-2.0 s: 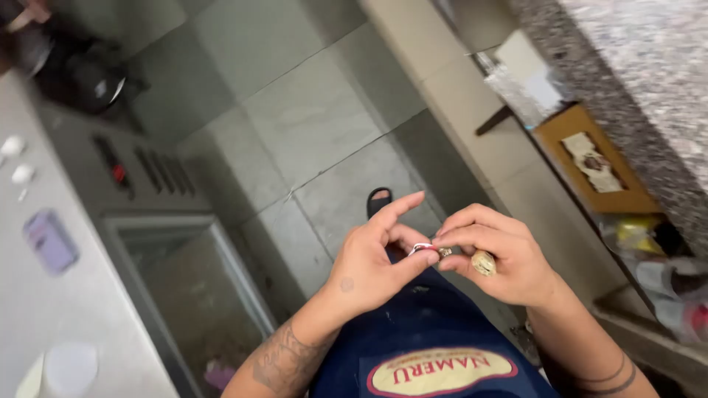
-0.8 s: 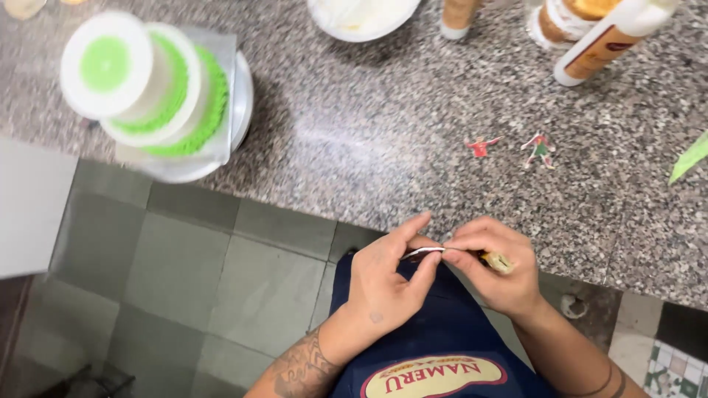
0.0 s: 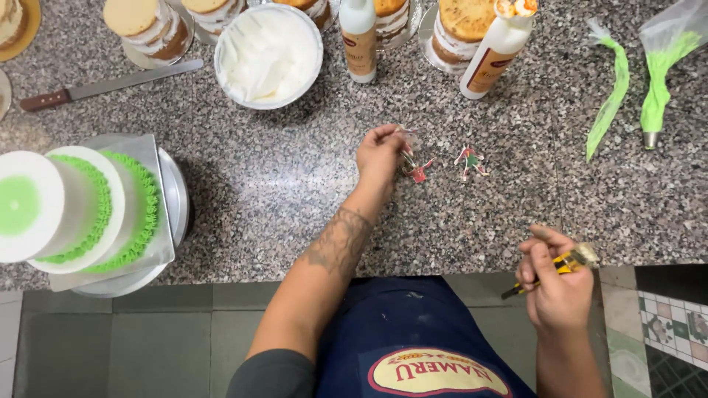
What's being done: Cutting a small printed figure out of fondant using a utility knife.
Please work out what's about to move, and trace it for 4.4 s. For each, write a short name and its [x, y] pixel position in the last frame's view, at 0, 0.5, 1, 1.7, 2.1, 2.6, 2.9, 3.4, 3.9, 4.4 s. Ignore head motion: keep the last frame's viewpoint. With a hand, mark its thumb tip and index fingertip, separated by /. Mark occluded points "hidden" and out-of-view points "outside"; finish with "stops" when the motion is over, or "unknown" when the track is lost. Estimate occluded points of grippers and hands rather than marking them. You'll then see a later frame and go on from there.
yellow utility knife: [553, 270] [501, 219] [388, 153] [424, 220] [433, 375] outside outside outside outside outside
dark red cut-out fondant figure: [406, 153] [376, 162] [376, 162] [376, 162] [376, 162] [376, 162] hidden hidden hidden hidden
left hand: [399, 136]/[395, 128] [343, 210]/[337, 203] [295, 245]/[287, 235] [289, 253]/[285, 241] [303, 258]/[300, 246] [344, 273]/[335, 262] outside [537, 397]/[529, 388] outside outside
right hand: [541, 248]/[538, 231] [482, 219]/[479, 210] [381, 162]/[394, 146] [405, 214]/[407, 216] [420, 366]/[426, 374] outside outside outside outside outside

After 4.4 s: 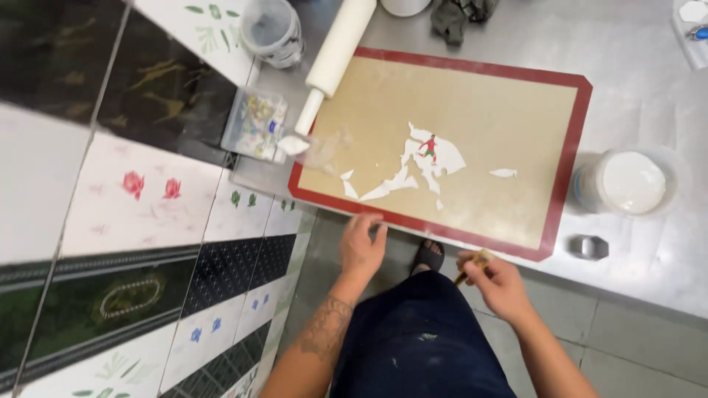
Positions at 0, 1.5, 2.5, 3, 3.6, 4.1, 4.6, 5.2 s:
yellow utility knife: [472, 266] [473, 235] [437, 173] [434, 159] [434, 153] [432, 153] [427, 158] [426, 163]
left hand: [383, 227]/[379, 218] [399, 176]/[396, 169] [376, 130]/[374, 116] [419, 156]/[413, 117] stops
right hand: [467, 266]/[461, 258] [490, 260]/[486, 249] [432, 196]/[448, 173] [438, 184]/[441, 159] [454, 176]/[439, 153] [443, 173]/[439, 154] [425, 174]/[437, 164] [426, 185]/[434, 168]

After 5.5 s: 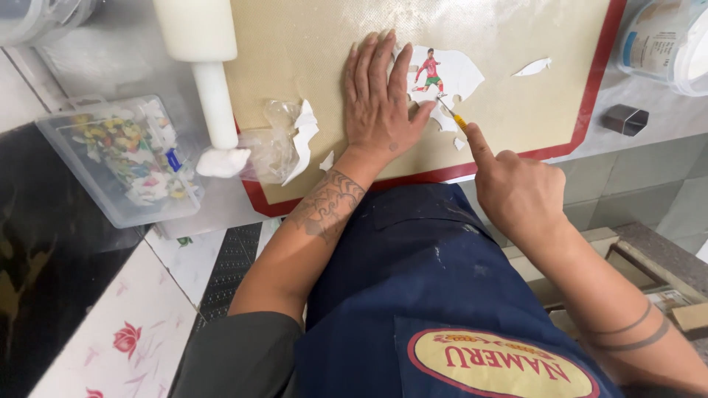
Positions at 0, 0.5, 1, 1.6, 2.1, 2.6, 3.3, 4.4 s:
yellow utility knife: [460, 122] [472, 114] [494, 97] [501, 105] [486, 105] [482, 105] [491, 108] [461, 94]
left hand: [431, 104]/[404, 43] [439, 87]/[396, 34] [439, 88]/[393, 30] [439, 87]/[401, 29] [438, 91]/[401, 25] [439, 90]/[402, 27] [435, 91]/[407, 33] [430, 66]/[399, 17]
right hand: [491, 164]/[471, 127] [524, 145]/[484, 116] [535, 111]/[484, 91] [538, 135]/[514, 102] [526, 132]/[498, 100] [524, 133]/[493, 102] [509, 148]/[505, 104] [477, 135]/[474, 93]

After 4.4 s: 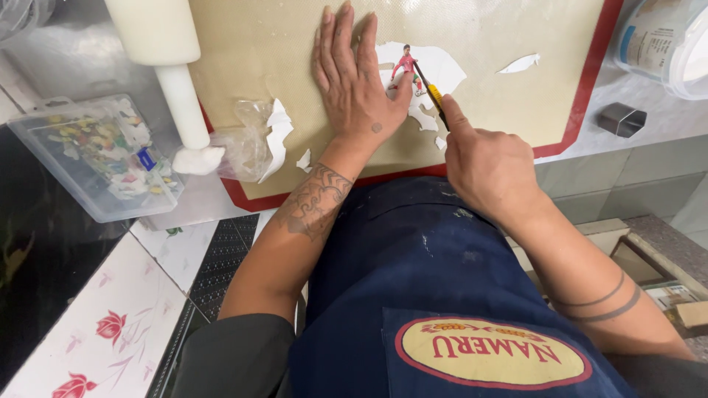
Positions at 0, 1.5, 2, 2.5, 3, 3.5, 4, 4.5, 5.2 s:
yellow utility knife: [436, 96] [446, 106] [451, 106] [444, 110] [448, 117] [470, 111] [465, 115] [465, 113] [465, 108]
left hand: [407, 65]/[368, 15] [415, 80]/[368, 15] [413, 77]/[372, 12] [416, 76]/[372, 8] [417, 82]/[376, 13] [416, 72]/[384, 13] [417, 66]/[383, 17] [419, 67]/[382, 19] [423, 61]/[387, 7]
right hand: [451, 140]/[450, 96] [474, 146]/[458, 106] [476, 144]/[466, 104] [464, 156]/[457, 112] [470, 163]/[460, 120] [490, 130]/[482, 124] [485, 124]/[477, 119] stops

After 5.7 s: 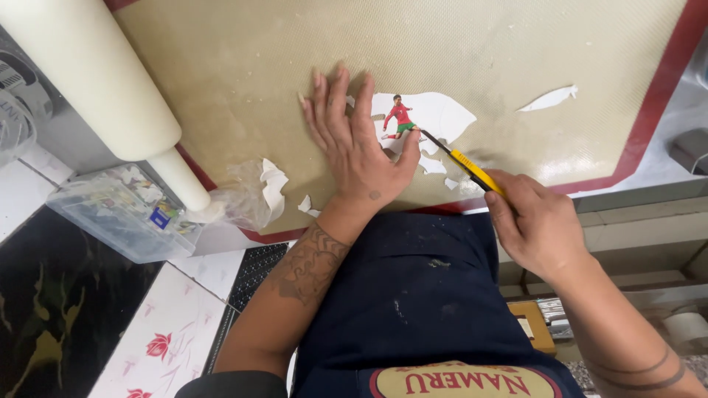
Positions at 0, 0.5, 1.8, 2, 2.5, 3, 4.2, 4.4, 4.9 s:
yellow utility knife: [471, 169] [465, 178] [430, 142] [429, 145] [429, 141] [451, 140] [456, 132] [467, 118] [495, 137]
left hand: [415, 127]/[365, 77] [404, 137]/[360, 90] [386, 115]/[328, 73] [387, 116]/[328, 75] [396, 110]/[334, 66] [396, 108]/[331, 63] [401, 105]/[333, 62] [401, 104]/[330, 64] [370, 111]/[318, 67]
right hand: [491, 193]/[488, 172] [481, 209]/[487, 181] [468, 193]/[445, 144] [463, 194]/[444, 145] [488, 183]/[444, 142] [512, 175]/[467, 139] [493, 159]/[447, 124] [508, 146]/[471, 116] [515, 183]/[521, 131]

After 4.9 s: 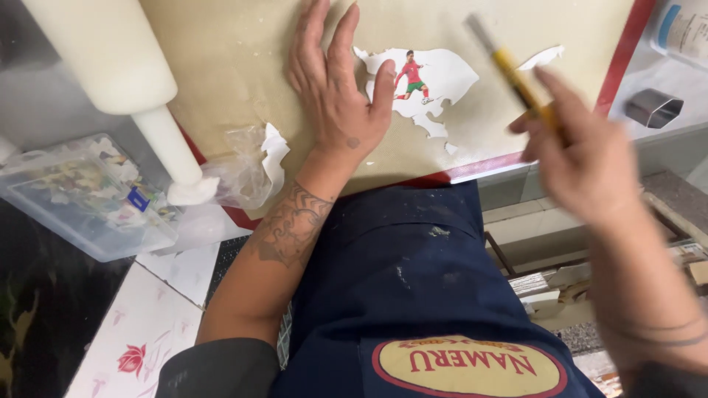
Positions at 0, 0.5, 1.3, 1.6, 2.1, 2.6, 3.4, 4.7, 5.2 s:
yellow utility knife: [515, 80] [445, 119] [511, 122] [533, 72] [512, 39] [502, 25] [426, 15] [476, 61] [457, 44]
left hand: [391, 62]/[345, 8] [386, 62]/[353, 10] [385, 51]/[361, 4] [395, 47]/outside [393, 51]/outside [395, 51]/outside [393, 52]/[365, 3] [396, 59]/[364, 1] [399, 63]/[368, 5]
right hand: [536, 121]/[540, 71] [459, 165]/[462, 126] [501, 110]/[515, 99] [491, 71]/[505, 53] [464, 49]/[474, 45] [453, 32]/[465, 32] [413, 33]/[428, 29] [424, 64]/[452, 59] [404, 56]/[428, 53]

